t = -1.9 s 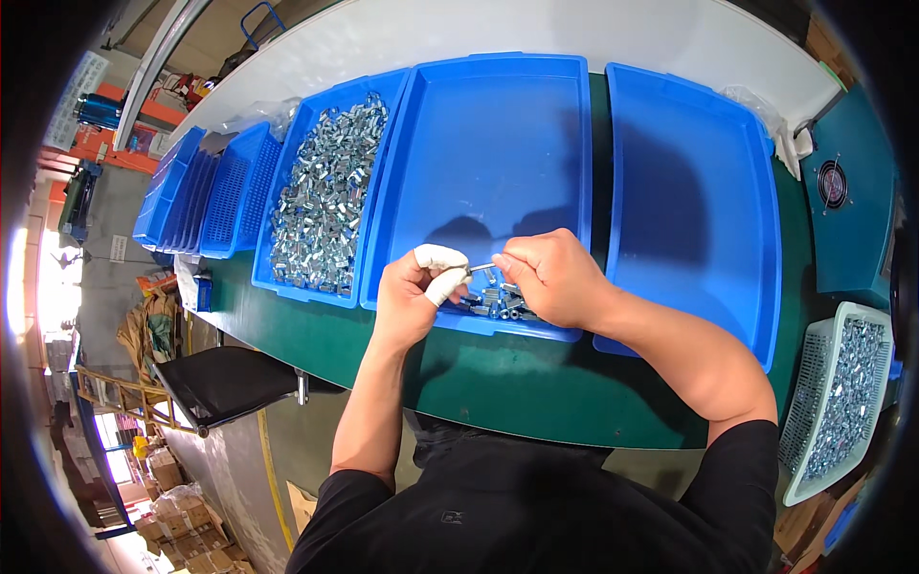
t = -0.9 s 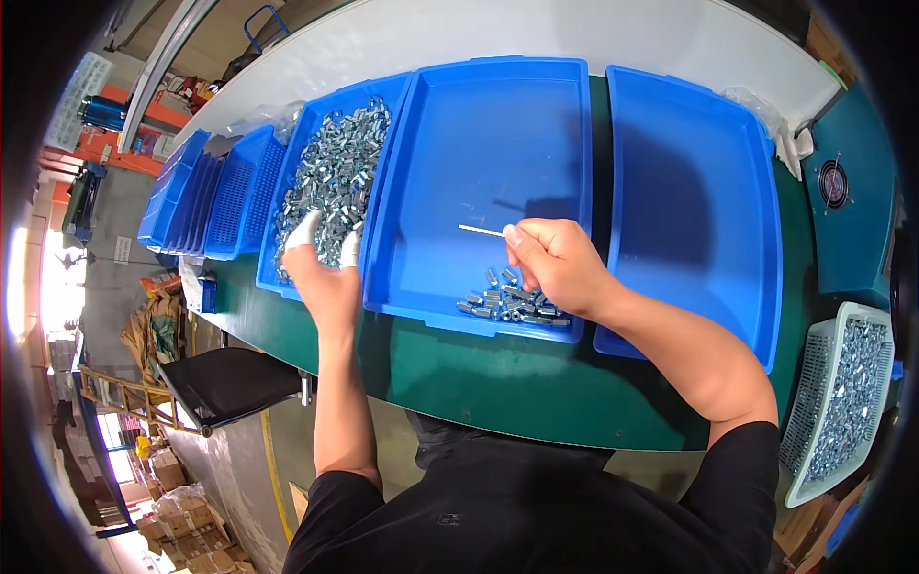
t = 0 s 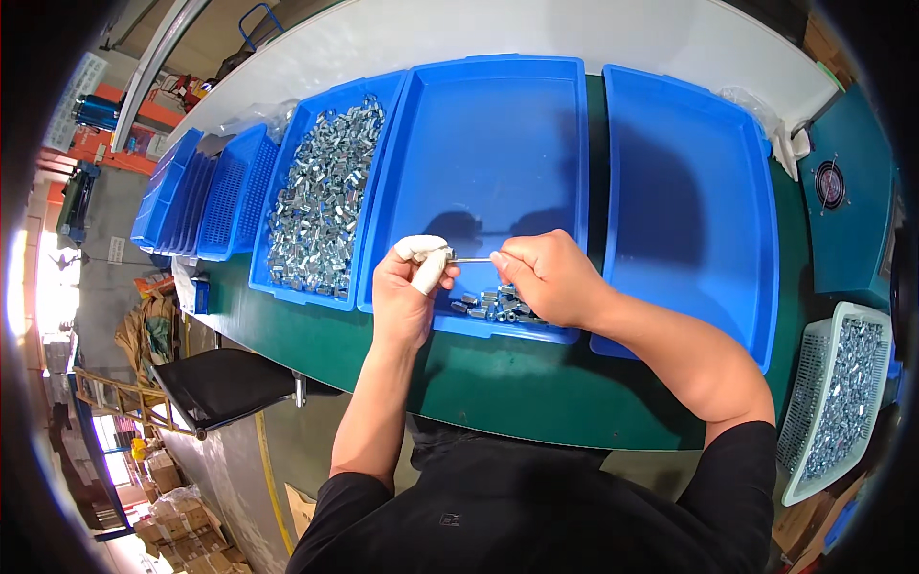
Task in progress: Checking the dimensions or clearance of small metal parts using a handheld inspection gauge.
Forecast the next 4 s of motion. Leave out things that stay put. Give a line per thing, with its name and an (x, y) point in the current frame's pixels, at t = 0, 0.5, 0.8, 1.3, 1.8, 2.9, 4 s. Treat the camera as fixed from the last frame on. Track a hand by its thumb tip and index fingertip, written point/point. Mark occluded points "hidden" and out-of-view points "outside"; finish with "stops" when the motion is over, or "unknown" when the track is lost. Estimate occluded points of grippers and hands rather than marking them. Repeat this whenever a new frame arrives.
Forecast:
small silver metal sleeve: (448, 257) (462, 261) (479, 275) (454, 272) hidden hidden hidden
small silver metal sleeve: hidden hidden hidden hidden hidden (440, 261) (459, 270)
left hand: (437, 253)/(438, 240) (452, 260)/(447, 246) (474, 273)/(471, 262) (422, 257)/(425, 259) (407, 252)/(407, 238) (452, 273)/(458, 255) (459, 272)/(452, 264)

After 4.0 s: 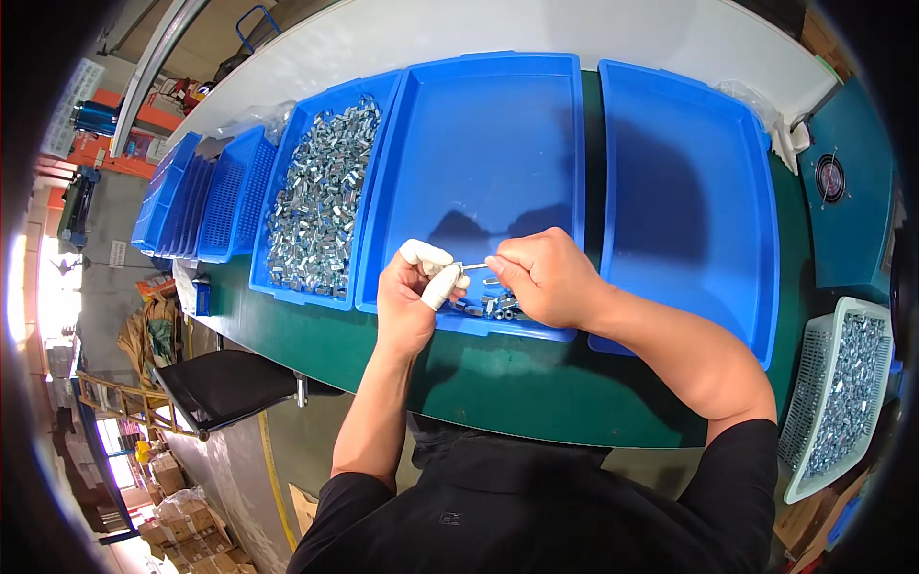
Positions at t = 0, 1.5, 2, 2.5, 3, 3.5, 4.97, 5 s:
thin metal pin gauge: (474, 265) (472, 235) (471, 265) (475, 283) (480, 225) (485, 210) (475, 252) (474, 239)
small silver metal sleeve: hidden hidden (453, 267) (479, 280) hidden hidden hidden hidden
small silver metal sleeve: hidden hidden hidden hidden hidden (499, 285) (426, 276) (399, 269)
left hand: (458, 270)/(450, 262) (480, 286)/(477, 265) (448, 271)/(444, 253) (482, 284)/(469, 275) (350, 239)/(340, 232) (494, 284)/(494, 267) (426, 258)/(423, 254) (401, 252)/(397, 246)
right hand: (494, 260)/(520, 278) (496, 231)/(511, 267) (493, 260)/(515, 279) (492, 271)/(516, 293) (503, 222)/(518, 263) (513, 204)/(519, 248) (494, 255)/(516, 283) (498, 243)/(517, 274)

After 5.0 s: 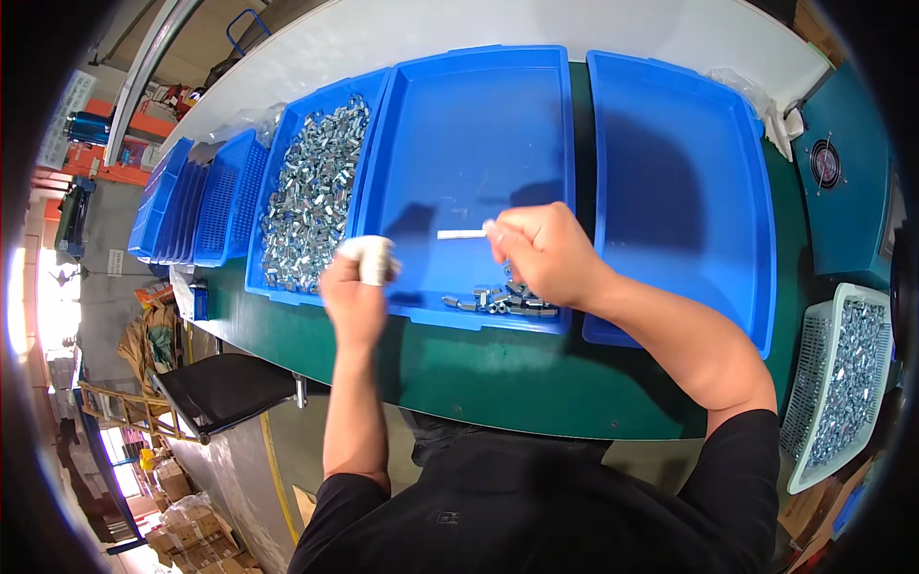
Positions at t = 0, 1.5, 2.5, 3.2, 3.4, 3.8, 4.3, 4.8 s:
thin metal pin gauge: (464, 234) (469, 255) (461, 253) (459, 251) (459, 252) (460, 257) (468, 269) (458, 271)
small silver metal sleeve: hidden hidden hidden (444, 266) (441, 264) (434, 262) (462, 271) (466, 270)
left hand: (394, 249)/(389, 244) (452, 264)/(449, 250) (429, 290)/(422, 268) (446, 276)/(440, 261) (444, 276)/(441, 259) (433, 266)/(432, 248) (455, 272)/(451, 261) (468, 276)/(457, 259)
right hand: (488, 237)/(509, 267) (486, 253)/(503, 269) (485, 244)/(507, 272) (483, 242)/(505, 272) (483, 243)/(506, 272) (486, 247)/(505, 271) (485, 260)/(505, 274) (480, 256)/(505, 289)

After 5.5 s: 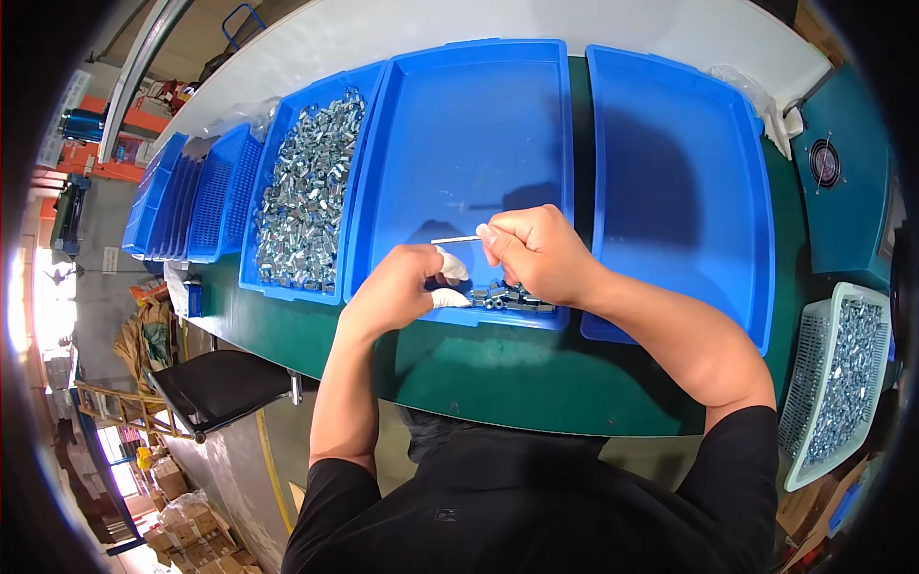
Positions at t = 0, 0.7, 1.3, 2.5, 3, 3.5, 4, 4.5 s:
thin metal pin gauge: (458, 240) (458, 237) (455, 250) (465, 270) (460, 240) (457, 240) (459, 252) (462, 271)
small silver metal sleeve: hidden (444, 254) (423, 250) (471, 269) hidden hidden hidden hidden
small silver metal sleeve: hidden hidden hidden hidden hidden hidden (436, 256) (468, 268)
left hand: (462, 296)/(455, 273) (452, 269)/(452, 248) (410, 245)/(411, 231) (469, 274)/(456, 266) (359, 244)/(357, 240) (459, 284)/(456, 266) (434, 263)/(429, 247) (466, 271)/(464, 260)
right hand: (483, 231)/(504, 262) (483, 230)/(503, 261) (480, 240)/(503, 267) (485, 260)/(503, 275) (482, 236)/(504, 265) (483, 231)/(501, 260) (482, 246)/(503, 265) (482, 259)/(506, 274)

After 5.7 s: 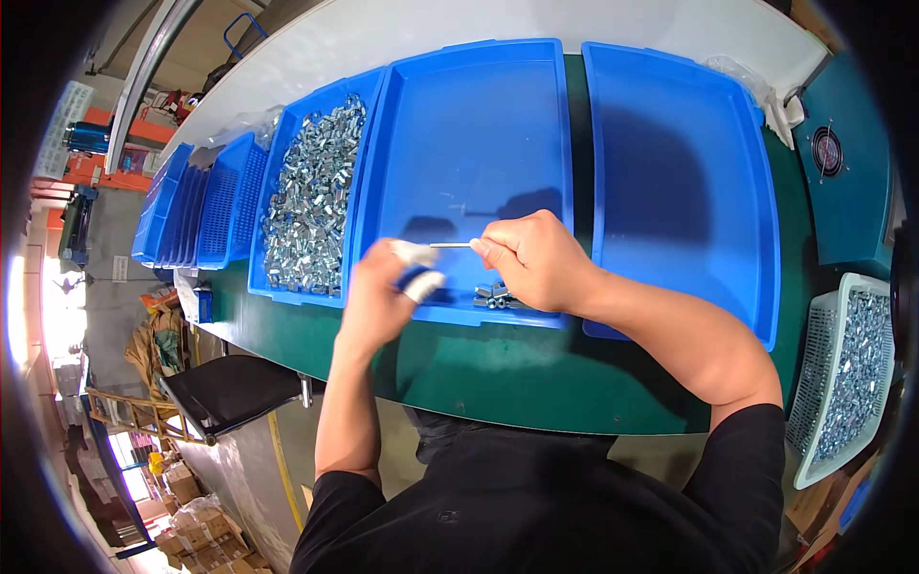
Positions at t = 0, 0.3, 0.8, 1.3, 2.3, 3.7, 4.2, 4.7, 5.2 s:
thin metal pin gauge: (452, 245) (451, 244) (454, 249) (458, 271) (526, 121) (465, 249) (462, 261) (455, 248) (456, 241)
small silver metal sleeve: hidden hidden (433, 256) (466, 268) hidden hidden hidden hidden hidden
left hand: (433, 275)/(425, 255) (468, 287)/(477, 270) (433, 265)/(427, 248) (464, 274)/(460, 264) (504, 272)/(515, 244) (447, 253)/(447, 244) (468, 263)/(460, 252) (356, 241)/(339, 226) (440, 254)/(439, 236)
right hand: (481, 244)/(497, 262) (482, 241)/(495, 259) (481, 244)/(500, 261) (479, 263)/(504, 274) (555, 130)/(533, 175) (484, 246)/(508, 257) (477, 252)/(503, 280) (479, 237)/(502, 265) (478, 234)/(501, 262)

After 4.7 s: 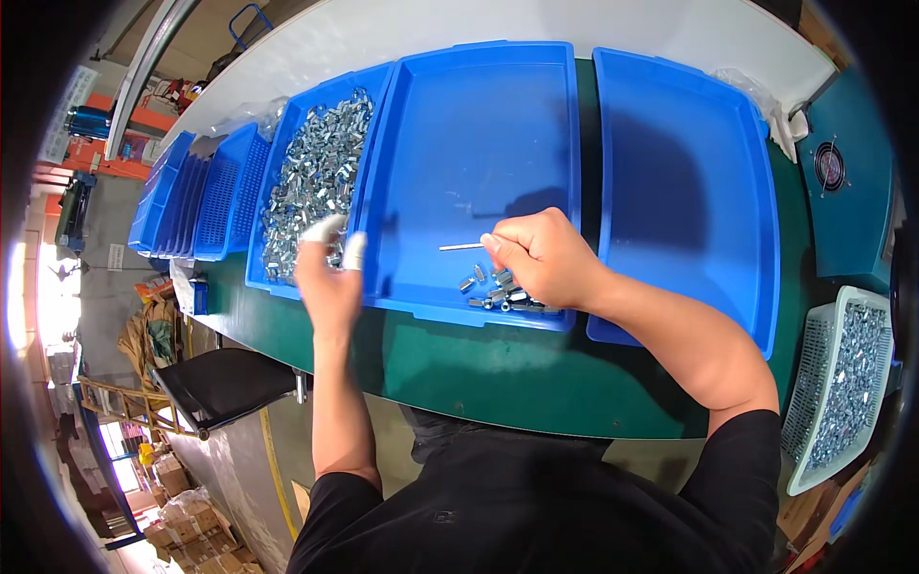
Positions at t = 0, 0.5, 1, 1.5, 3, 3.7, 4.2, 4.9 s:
thin metal pin gauge: (462, 247) (464, 240) (469, 254) (463, 267) (466, 277) (459, 229) (466, 217) (467, 251)
small silver metal sleeve: hidden (439, 245) (453, 257) (471, 263) hidden hidden hidden hidden
left hand: (361, 235)/(344, 219) (445, 252)/(445, 234) (452, 260)/(449, 246) (471, 270)/(463, 252) (476, 273)/(471, 263) (337, 230)/(330, 224) (474, 274)/(491, 251) (437, 252)/(433, 235)
right hand: (487, 236)/(508, 266) (486, 233)/(508, 263) (487, 249)/(507, 266) (483, 254)/(507, 282) (487, 265)/(509, 284) (488, 232)/(507, 257) (493, 216)/(503, 247) (489, 245)/(504, 264)

